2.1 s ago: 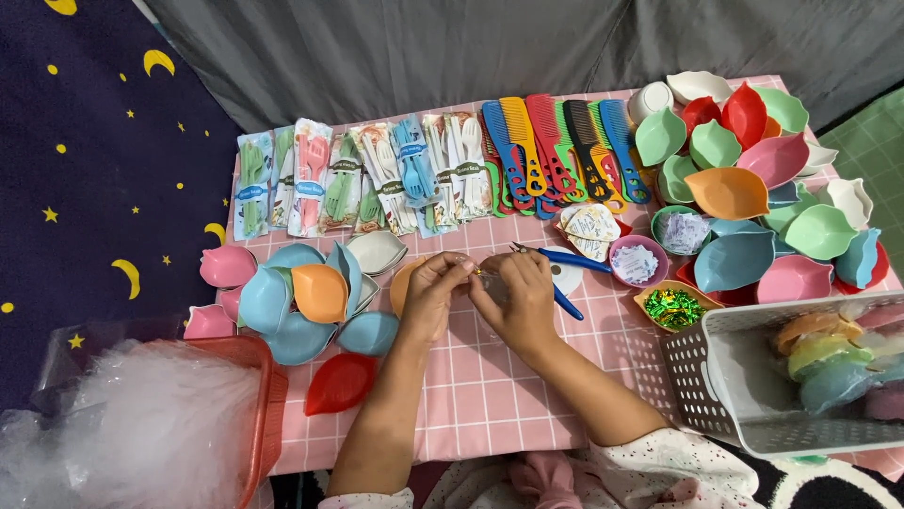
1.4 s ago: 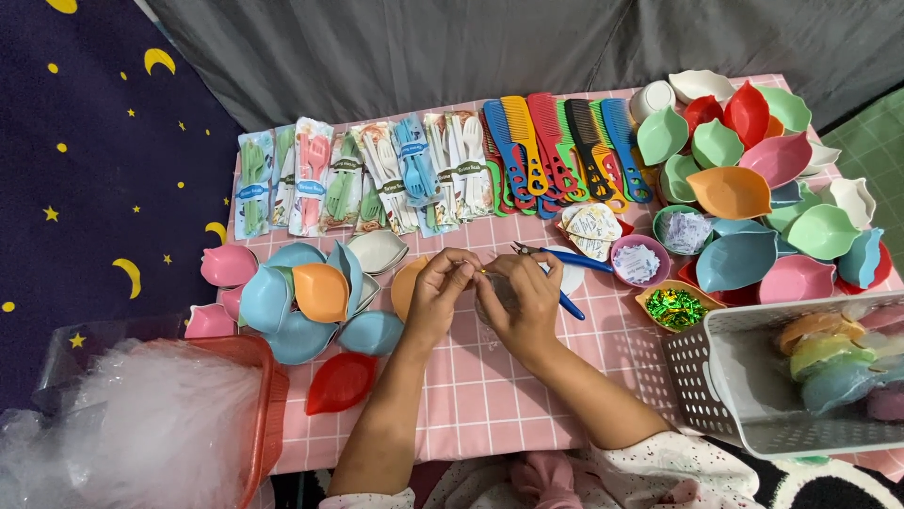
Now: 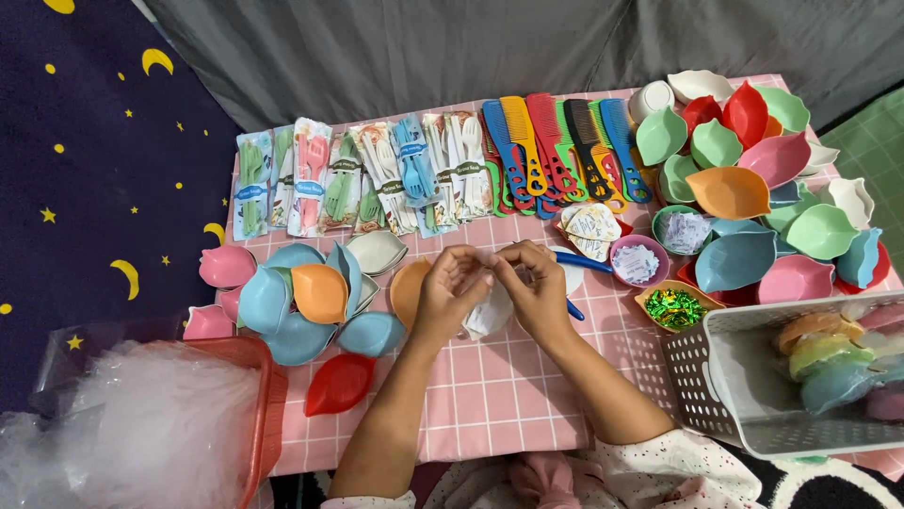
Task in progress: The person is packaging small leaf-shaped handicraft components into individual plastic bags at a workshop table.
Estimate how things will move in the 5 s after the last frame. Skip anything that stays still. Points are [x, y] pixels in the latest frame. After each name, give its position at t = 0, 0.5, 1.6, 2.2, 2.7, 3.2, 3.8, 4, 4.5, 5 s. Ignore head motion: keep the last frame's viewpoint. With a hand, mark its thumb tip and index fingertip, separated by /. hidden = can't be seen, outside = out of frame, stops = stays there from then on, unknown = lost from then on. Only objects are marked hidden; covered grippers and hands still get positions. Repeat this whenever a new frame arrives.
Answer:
white leaf dish in clear bag with gold tie: [487, 307] [482, 287] [480, 287] [487, 295] [494, 307] [482, 287] [482, 255] [482, 257] [480, 268] [478, 268]
left hand: [495, 279]/[479, 254] [494, 276]/[489, 264] [492, 280]/[489, 265] [491, 275]/[482, 266] [496, 276]/[489, 268] [487, 268]/[481, 260] [473, 289]/[473, 284] [470, 287]/[472, 282] [471, 283]/[475, 277] [466, 281]/[474, 280]
right hand: [491, 259]/[489, 265] [498, 258]/[494, 253] [488, 263]/[490, 264] [498, 258]/[496, 256] [501, 252]/[497, 252] [489, 268]/[487, 264] [482, 285]/[482, 280] stops

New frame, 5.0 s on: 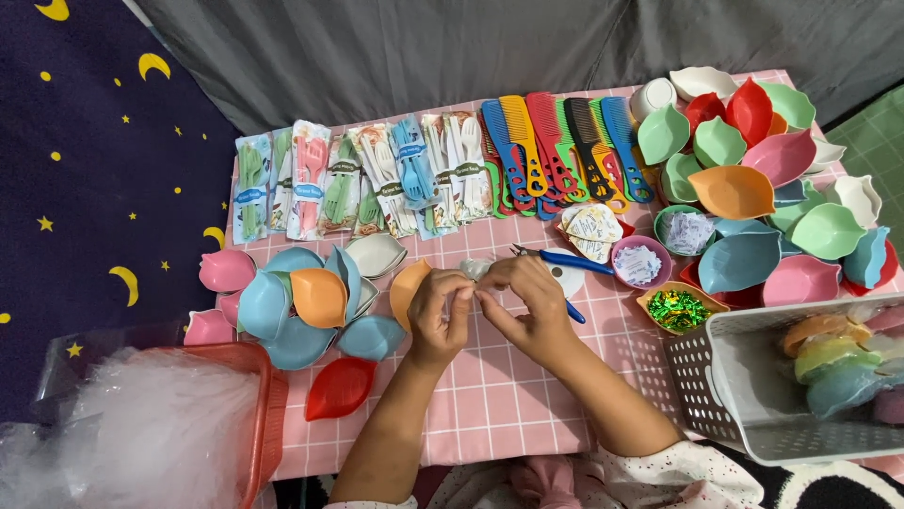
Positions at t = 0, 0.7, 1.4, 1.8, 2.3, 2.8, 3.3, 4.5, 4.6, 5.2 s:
white leaf dish in clear bag with gold tie: [476, 273] [481, 279] [490, 305] [487, 319] [488, 306] [496, 312] [490, 307] [492, 308] [488, 306] [500, 300]
left hand: [463, 286]/[472, 285] [481, 291]/[468, 276] [471, 272]/[473, 267] [469, 274]/[444, 265] [487, 276]/[484, 268] [492, 280]/[490, 276] [494, 278]/[492, 276] [494, 278]/[486, 267] [482, 273]/[482, 271] [477, 268]/[477, 272]
right hand: [477, 291]/[480, 288] [484, 286]/[482, 281] [482, 277]/[480, 275] [480, 284]/[478, 281] [503, 256]/[490, 268] [495, 263]/[491, 263] [493, 261]/[493, 260] [488, 268]/[484, 270] [489, 265]/[483, 267] [488, 265]/[496, 262]

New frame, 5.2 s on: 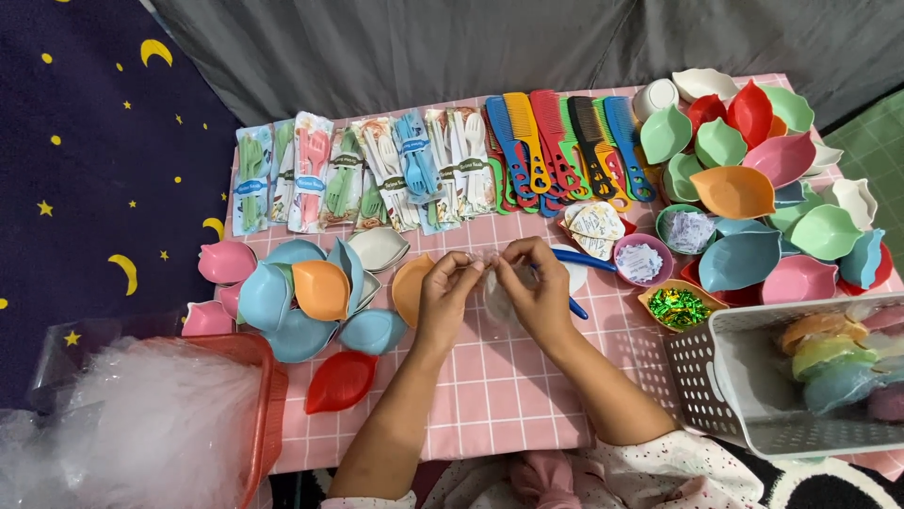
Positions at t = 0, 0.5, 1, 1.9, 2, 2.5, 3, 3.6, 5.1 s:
white leaf dish in clear bag with gold tie: [504, 294] [501, 286] [502, 284] [480, 283] [473, 280] [462, 276] [470, 270] [483, 286] [633, 297]
left hand: [482, 263]/[482, 266] [479, 263]/[473, 269] [480, 268]/[478, 273] [436, 252]/[440, 248] [426, 250]/[429, 248] [407, 246]/[410, 247] [411, 250]/[412, 248] [434, 248]/[437, 248] [565, 256]/[562, 248]
right hand: [494, 259]/[502, 256] [485, 268]/[493, 262] [485, 270]/[494, 269] [506, 254]/[492, 245] [497, 275]/[491, 249] [502, 275]/[493, 253] [476, 311]/[496, 257] [497, 304]/[508, 257] [687, 376]/[725, 290]

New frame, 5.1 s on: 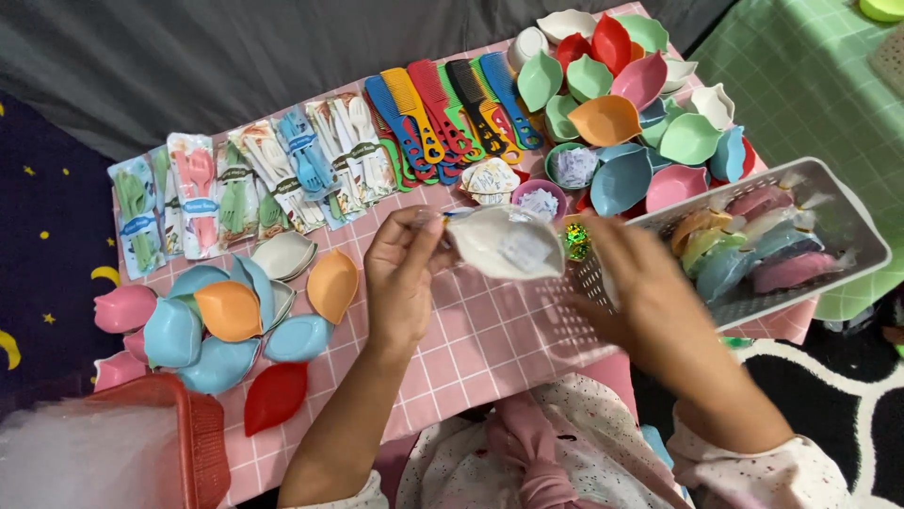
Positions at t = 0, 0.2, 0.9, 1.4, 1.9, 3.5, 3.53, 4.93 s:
white leaf dish in clear bag with gold tie: [506, 243] [577, 232] [767, 271] [737, 288] hidden hidden hidden [720, 290]
orange leaf-shaped dish: [227, 310] [227, 310] [227, 310] [227, 310] [227, 310] [227, 310] [227, 310] [222, 348]
left hand: [433, 221]/[432, 214] [532, 234]/[531, 218] [301, 286]/[285, 269] [293, 296]/[285, 281] [291, 297]/[285, 285] outside outside unknown
right hand: [569, 302]/[575, 215] [576, 282]/[615, 206] [778, 281]/[785, 253] [748, 288]/[762, 284] [663, 265]/[656, 253] [633, 278]/[635, 260] [632, 282]/[633, 266] [272, 306]/[286, 304]

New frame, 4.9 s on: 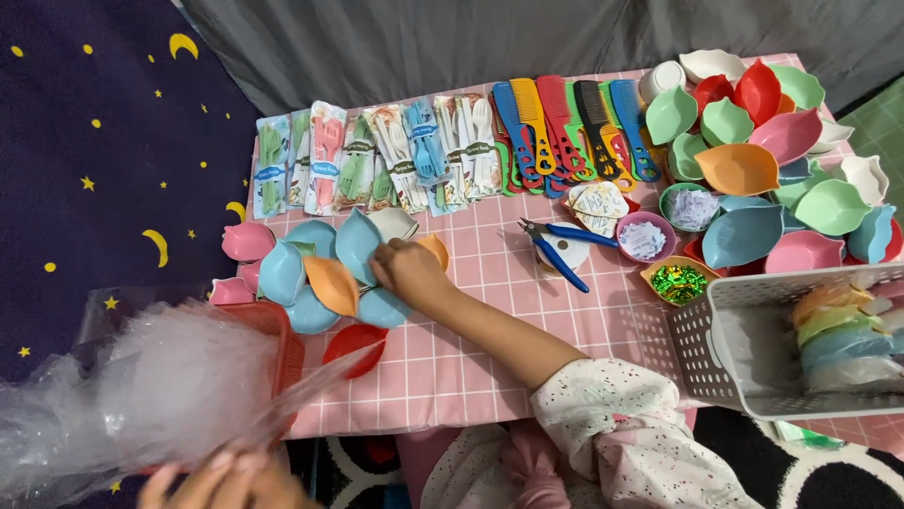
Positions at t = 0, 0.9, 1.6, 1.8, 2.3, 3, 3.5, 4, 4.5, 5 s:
blue leaf-shaped dish: [359, 246] [561, 174] [520, 203] [505, 211] [488, 251] [504, 265] [493, 272] stops
clear plastic bag: hidden [498, 290] [517, 286] [505, 295] [485, 308] [495, 287] [493, 285] stops
orange leaf-shaped dish: [331, 286] [343, 311] stops
right hand: [373, 263]/[383, 264] [577, 178]/[573, 152] [544, 204]/[546, 146] [534, 206]/[521, 165] [505, 232]/[485, 202] [513, 228]/[511, 226] [500, 234]/[497, 229] [575, 186]/[569, 177] [681, 202]/[680, 205] [683, 200]/[689, 200]

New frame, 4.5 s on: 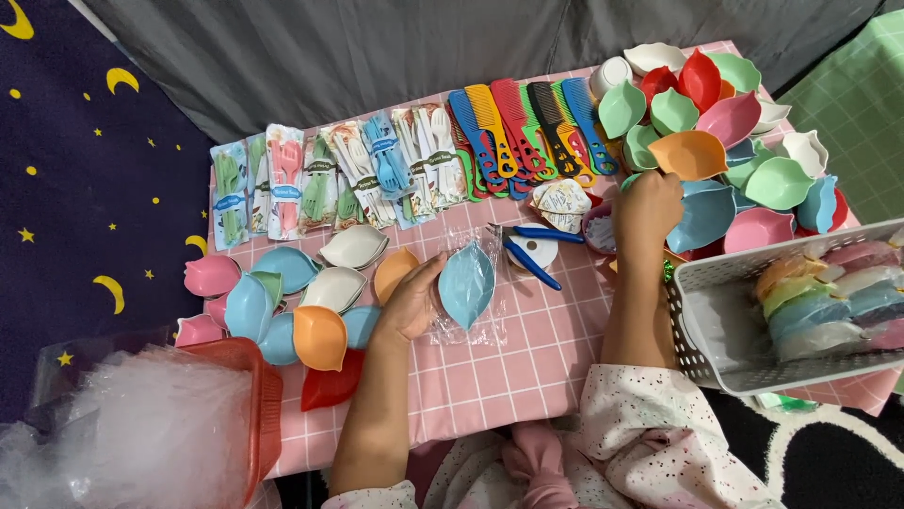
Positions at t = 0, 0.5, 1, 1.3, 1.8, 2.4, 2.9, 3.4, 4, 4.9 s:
blue leaf-shaped dish: [466, 286] [465, 286] [471, 289] [472, 292] [470, 295] [465, 279] [459, 282] [458, 289] [472, 326] [467, 321]
clear plastic bag: [468, 288] [467, 288] [466, 289] [468, 292] [467, 298] [465, 282] [464, 282] [462, 278] [479, 312] [472, 308]
small white paper label: hidden hidden [486, 227] [474, 249] [470, 272] [462, 278] [463, 286] [458, 292] [466, 329] [463, 322]
left hand: [442, 256]/[458, 259] [440, 255]/[457, 258] [446, 258]/[460, 258] [448, 260]/[459, 258] [452, 262]/[461, 256] [440, 251]/[459, 236] [430, 253]/[444, 240] [431, 250]/[450, 244] [479, 282]/[494, 281] [466, 271]/[467, 270]
right hand: [641, 193]/[640, 196] [642, 191]/[648, 190] [498, 222]/[488, 212] [486, 240]/[477, 236] [468, 250]/[479, 263] [478, 239]/[476, 215] [466, 245]/[472, 241] [478, 247]/[471, 233] [478, 272]/[468, 271] [471, 261]/[462, 261]

